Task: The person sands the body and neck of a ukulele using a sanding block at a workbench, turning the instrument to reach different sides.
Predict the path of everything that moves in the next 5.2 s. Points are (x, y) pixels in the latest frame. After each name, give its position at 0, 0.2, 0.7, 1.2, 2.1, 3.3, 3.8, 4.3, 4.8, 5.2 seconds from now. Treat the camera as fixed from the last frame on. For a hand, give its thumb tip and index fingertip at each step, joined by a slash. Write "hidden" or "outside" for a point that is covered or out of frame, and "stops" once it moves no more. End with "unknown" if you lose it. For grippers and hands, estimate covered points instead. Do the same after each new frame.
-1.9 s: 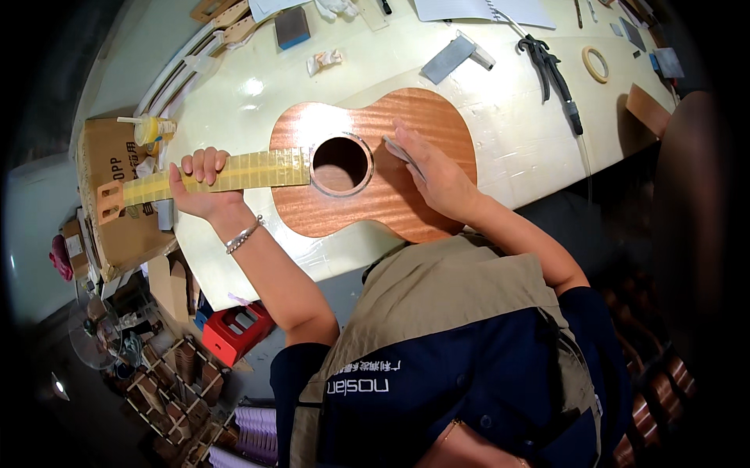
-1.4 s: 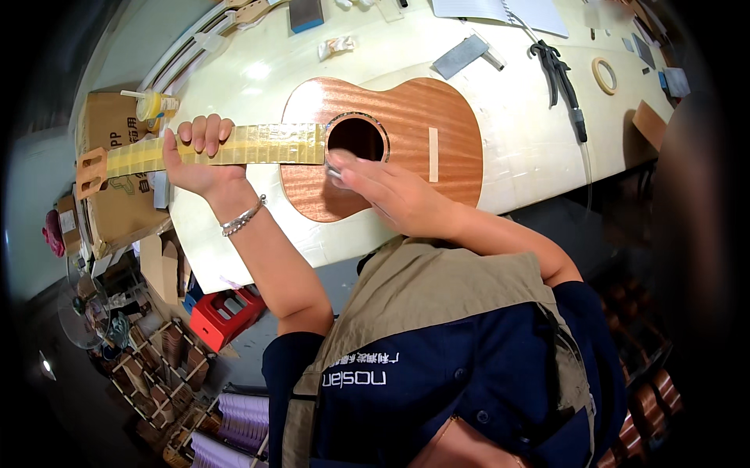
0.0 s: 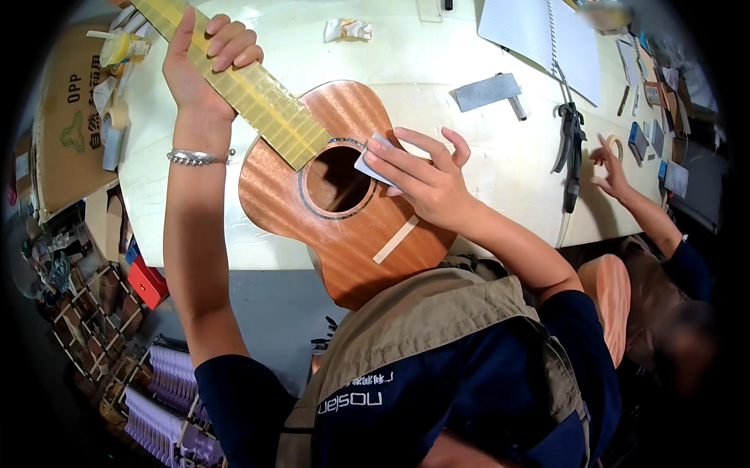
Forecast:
wooden ukulele with yellow-taped fretboard: (337, 180) (339, 182) (347, 182) (346, 176) (356, 179) (333, 178) (300, 179) (347, 173) (331, 181) (341, 167)
small grey sanding pad: (377, 161) (369, 162) (364, 150) (408, 150) (389, 156) (478, 150) (457, 168) stops
thin metal scraper blade: hidden hidden hidden hidden hidden hidden hidden (516, 90) (501, 130) (458, 120)
left hand: (193, 13)/(205, 35) (193, 13)/(206, 36) outside/(217, 17) outside/(213, 21) outside/(227, 4) (195, 17)/(215, 34) (249, 93)/(258, 98) (359, 146)/(332, 102) (342, 166)/(322, 128) (357, 181)/(343, 140)
right hand: (387, 184)/(369, 156) (383, 186)/(365, 156) (378, 170)/(359, 141) (423, 171)/(408, 150) (377, 181)/(374, 135) (471, 160)/(475, 133) (497, 87)/(509, 87) (515, 103)/(516, 102) (500, 141)/(499, 135) (461, 126)/(461, 122)

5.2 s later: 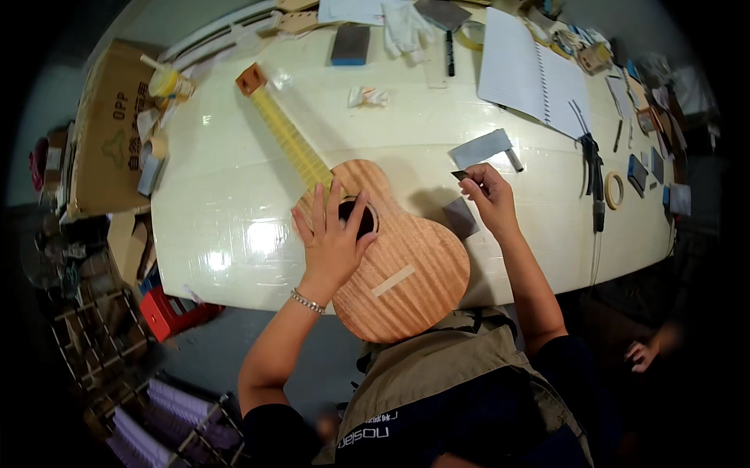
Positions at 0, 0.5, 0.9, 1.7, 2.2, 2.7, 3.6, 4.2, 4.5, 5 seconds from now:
thin metal scraper blade: (461, 175) (378, 195) (378, 195) (384, 199) (386, 206) (375, 200) hidden hidden hidden (397, 226)
left hand: (372, 232)/(360, 194) (331, 159)/(296, 139) stops
right hand: (463, 181)/(463, 177) (396, 188)/(385, 186) (394, 191)/(386, 185) (398, 190)/(391, 187) (399, 200)/(394, 198) (387, 199)/(383, 194) (388, 202)/(386, 200) (384, 200)/(383, 198) (381, 200)/(379, 197) (405, 224)/(406, 223)

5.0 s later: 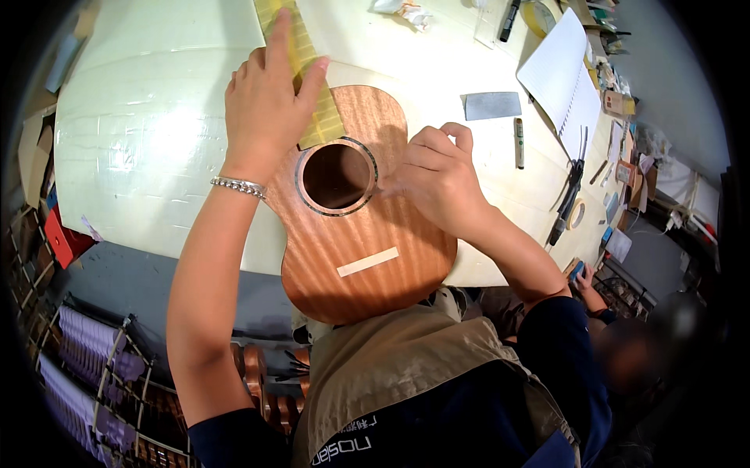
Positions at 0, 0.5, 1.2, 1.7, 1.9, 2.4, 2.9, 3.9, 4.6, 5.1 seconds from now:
wooden ukulele with yellow-taped fretboard: (336, 177) (333, 171) (324, 165) (331, 172) (328, 173) (327, 171) (332, 173) (329, 166) stops
small grey sanding pad: (447, 203) (447, 207) (393, 190) (377, 210) (368, 193) (349, 170) (378, 205) (371, 153) (380, 172) (362, 148)
thin metal scraper blade: (388, 190) (511, 173) stops
left hand: (320, 61)/(282, 16) (360, 103)/(327, 32) (315, 41)/(262, 4) (317, 43)/(264, 3) (315, 46)/(263, 5) (318, 43)/(265, 3) (320, 44)/(268, 3) (324, 37)/outside (322, 43)/(269, 3) (323, 43)/(269, 3)
right hand: (395, 188)/(398, 188) (437, 213)/(439, 178) (375, 216)/(386, 167) (392, 222)/(374, 189) (387, 207)/(363, 173) (374, 206)/(353, 167) (385, 207)/(363, 176) (369, 180)/(367, 135) (383, 192)/(372, 161) (373, 169)/(348, 139)

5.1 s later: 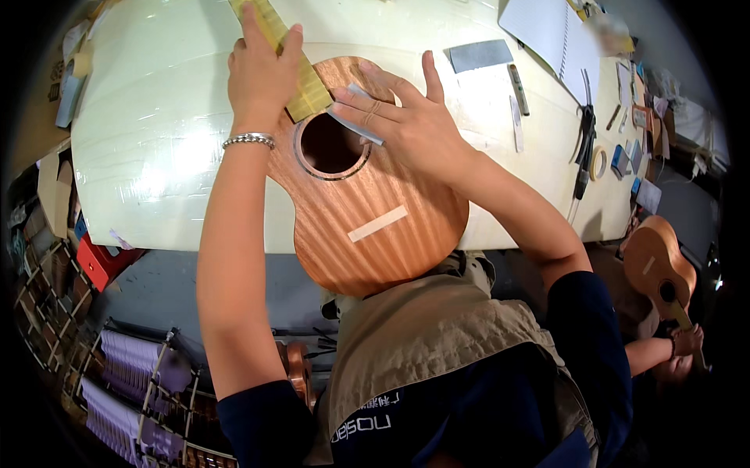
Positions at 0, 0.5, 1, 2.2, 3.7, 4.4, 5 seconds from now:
wooden ukulele with yellow-taped fretboard: (333, 143) (330, 134) (360, 135) (269, 138) (278, 118) stops
small grey sanding pad: (356, 116) (416, 175) (534, 153) stops
long folded grey sandpaper with blue backing: (479, 55) (479, 55) (479, 55) (482, 65) (413, 193) (410, 189) (395, 171)
left hand: (304, 30)/(249, 7) (299, 20)/(247, 13) outside (96, 89)/(109, 61) (419, 250)/(449, 103) (373, 208)/(388, 163) (390, 207)/(391, 176)
right hand: (371, 135)/(342, 109) (427, 183)/(408, 156) (444, 192)/(491, 150) (485, 73)/(491, 68) (441, 266)/(485, 194) (478, 224)/(428, 201) (436, 215)/(457, 170)

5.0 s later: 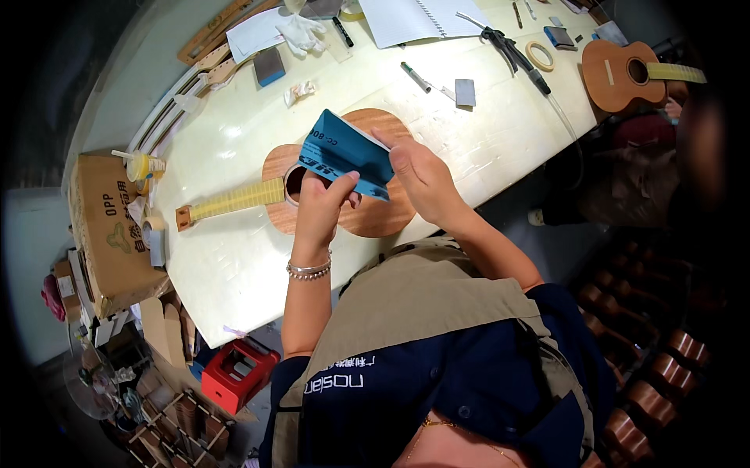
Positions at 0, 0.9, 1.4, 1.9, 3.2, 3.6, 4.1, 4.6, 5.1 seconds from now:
wooden ukulele with yellow-taped fretboard: (299, 185) (299, 185) (293, 182) (276, 165) (404, 170) (414, 168) (388, 162) (377, 171) (350, 197)
long folded grey sandpaper with blue backing: (346, 156) (351, 153) (367, 132) (377, 139) (303, 111) (319, 107) (371, 92) (338, 85) (337, 144)
left hand: (354, 172)/(348, 160) (325, 140)/(332, 143) (221, 167)/(225, 163) (198, 146)/(208, 143) (178, 74)/(223, 112) (201, 49)/(246, 88) (171, 70)/(213, 94) (159, 94)/(200, 115) (162, 210)/(180, 219)
right hand: (384, 161)/(380, 135) (380, 168)/(373, 152) (380, 171)/(372, 138) (380, 182)/(378, 143) (397, 184)/(376, 140) (363, 125)/(350, 88) (391, 156)/(373, 101) (365, 166)/(340, 93) (366, 195)/(351, 146)

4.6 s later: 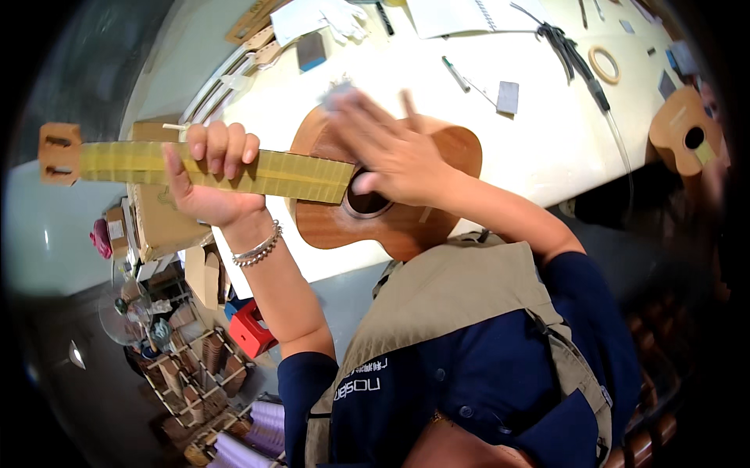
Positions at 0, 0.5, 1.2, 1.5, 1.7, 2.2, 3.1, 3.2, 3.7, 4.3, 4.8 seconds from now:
wooden ukulele with yellow-taped fretboard: (368, 193) (356, 205) (350, 226) (348, 226) (346, 232) (351, 224) (360, 206) (354, 211) (373, 216) (361, 209) (337, 202)
long folded grey sandpaper with blue backing: (341, 98) (357, 147) (424, 151) (452, 179) (401, 209) (457, 183) (357, 228) (416, 219) (360, 256) (368, 258) (410, 227)
left hand: (157, 150)/(192, 160) (171, 233)/(187, 235) (198, 302)/(216, 302) (201, 299)/(218, 298) (200, 305)/(215, 302) (202, 297)/(218, 293) (193, 260)/(209, 260) (193, 263)/(207, 264) (194, 253)/(209, 256) (195, 251)/(209, 251) (193, 239)/(202, 240)
right hand: (349, 192)/(331, 116) (376, 202)/(362, 155) (427, 185)/(422, 146) (449, 210)/(448, 173) (413, 264)/(402, 221) (455, 222)/(454, 186) (373, 297)/(352, 248) (425, 281)/(417, 233) (406, 267)/(368, 272) (405, 297)/(367, 272) (412, 291)/(405, 244)

